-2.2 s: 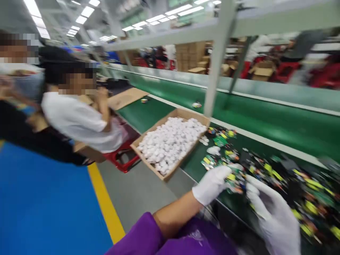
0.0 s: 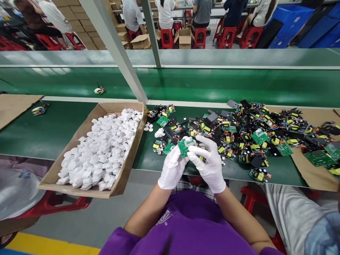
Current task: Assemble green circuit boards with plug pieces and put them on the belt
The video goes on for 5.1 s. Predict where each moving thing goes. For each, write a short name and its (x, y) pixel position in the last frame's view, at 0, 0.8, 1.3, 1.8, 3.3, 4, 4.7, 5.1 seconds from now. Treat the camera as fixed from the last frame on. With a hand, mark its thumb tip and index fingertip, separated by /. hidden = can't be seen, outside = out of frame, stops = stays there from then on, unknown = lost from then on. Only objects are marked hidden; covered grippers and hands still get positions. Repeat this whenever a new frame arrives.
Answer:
green circuit board with black plug piece: (185, 147) (193, 155) (192, 160) (193, 157) (189, 160) stops
left hand: (182, 148)/(186, 140) (190, 158)/(196, 156) (189, 153)/(194, 149) (186, 150)/(195, 154) (189, 147)/(195, 152) (186, 145)/(197, 150) (189, 153)/(197, 154) (189, 152)/(195, 155)
right hand: (190, 156)/(189, 150) (194, 155)/(193, 148) (187, 166)/(185, 158) (187, 164)/(190, 150) (189, 164)/(190, 161) (189, 166)/(189, 157) (191, 162)/(188, 160) (190, 165)/(187, 168)

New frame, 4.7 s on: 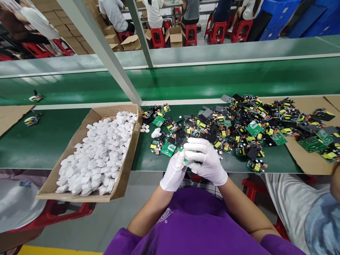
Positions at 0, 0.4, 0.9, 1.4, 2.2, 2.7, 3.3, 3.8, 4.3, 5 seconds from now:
green circuit board with black plug piece: (188, 157) (187, 158) (188, 155) (191, 155) (190, 159) (183, 155) (189, 153) (183, 153) (185, 154) (144, 158)
white pad: hidden hidden hidden hidden hidden (181, 157) (186, 156) (182, 154) (185, 155) (141, 157)
left hand: (184, 151)/(193, 151) (184, 150)/(191, 152) (186, 150)/(190, 149) (183, 150)/(189, 154) (181, 150)/(190, 150) (185, 150)/(185, 153) (185, 151)/(192, 154) (189, 153)/(186, 146) unknown
right hand: (187, 159)/(183, 158) (186, 162)/(184, 165) (181, 163)/(180, 141) (184, 160)/(179, 148) (189, 151)/(178, 148) (183, 162)/(176, 146) (185, 155)/(180, 146) (188, 157)/(181, 141) (179, 161)/(177, 146) (154, 137)/(153, 133)

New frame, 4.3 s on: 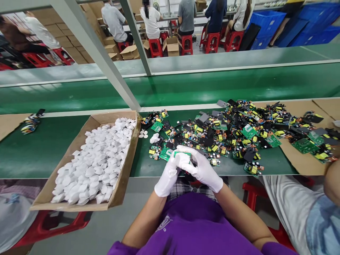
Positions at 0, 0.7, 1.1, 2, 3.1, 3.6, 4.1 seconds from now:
green circuit board with black plug piece: (183, 158) (144, 164) (141, 164) (138, 163) (167, 147) (180, 148) (190, 149)
white pad: (183, 159) (141, 163) (138, 162) (135, 163) (166, 147) hidden hidden
white pad: hidden hidden (153, 140) (148, 147) hidden hidden hidden
small clump of white pads: (155, 139) (152, 141) hidden hidden (142, 148) stops
right hand: (178, 165)/(175, 150) (153, 143)/(152, 139) (153, 142)/(155, 140) (145, 148)/(143, 148) (189, 160)/(186, 153) (190, 158)/(186, 149) (196, 154)/(196, 141)

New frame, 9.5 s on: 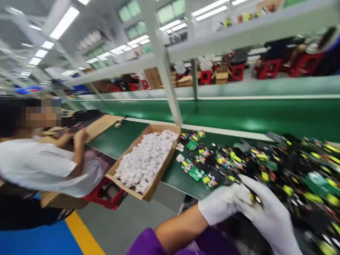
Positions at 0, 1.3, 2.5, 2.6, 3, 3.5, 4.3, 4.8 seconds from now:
green circuit board with black plug piece: (250, 197) (230, 187) (231, 185) (231, 186) (232, 185) (231, 187) (236, 187) (235, 185)
white pad: hidden hidden (225, 182) (225, 183) (228, 188) (228, 185) (230, 186) (232, 188)
left hand: (242, 190)/(242, 202) (223, 175)/(224, 189) (233, 179)/(234, 183) (232, 180)/(232, 185) (238, 186)/(228, 190) (231, 180)/(228, 185) (229, 175)/(223, 186) (236, 188)/(234, 196)

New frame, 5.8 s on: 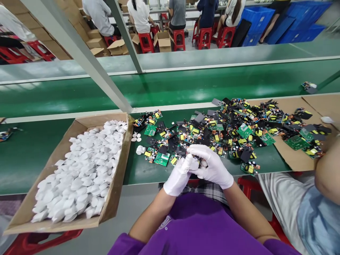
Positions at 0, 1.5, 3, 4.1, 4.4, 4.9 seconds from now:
green circuit board with black plug piece: (198, 162) hidden (118, 114) stops
green circuit board with black plug piece: hidden (172, 164) (133, 176) (135, 183) (135, 182) (135, 176)
small clump of white pads: (140, 150) (140, 150) (140, 150) (146, 161) (147, 160) (149, 158)
left hand: (191, 154)/(186, 169) (179, 160)/(182, 154) (129, 174)/(131, 169) (135, 168)/(142, 163) (134, 168)/(140, 162) (138, 164)/(139, 161)

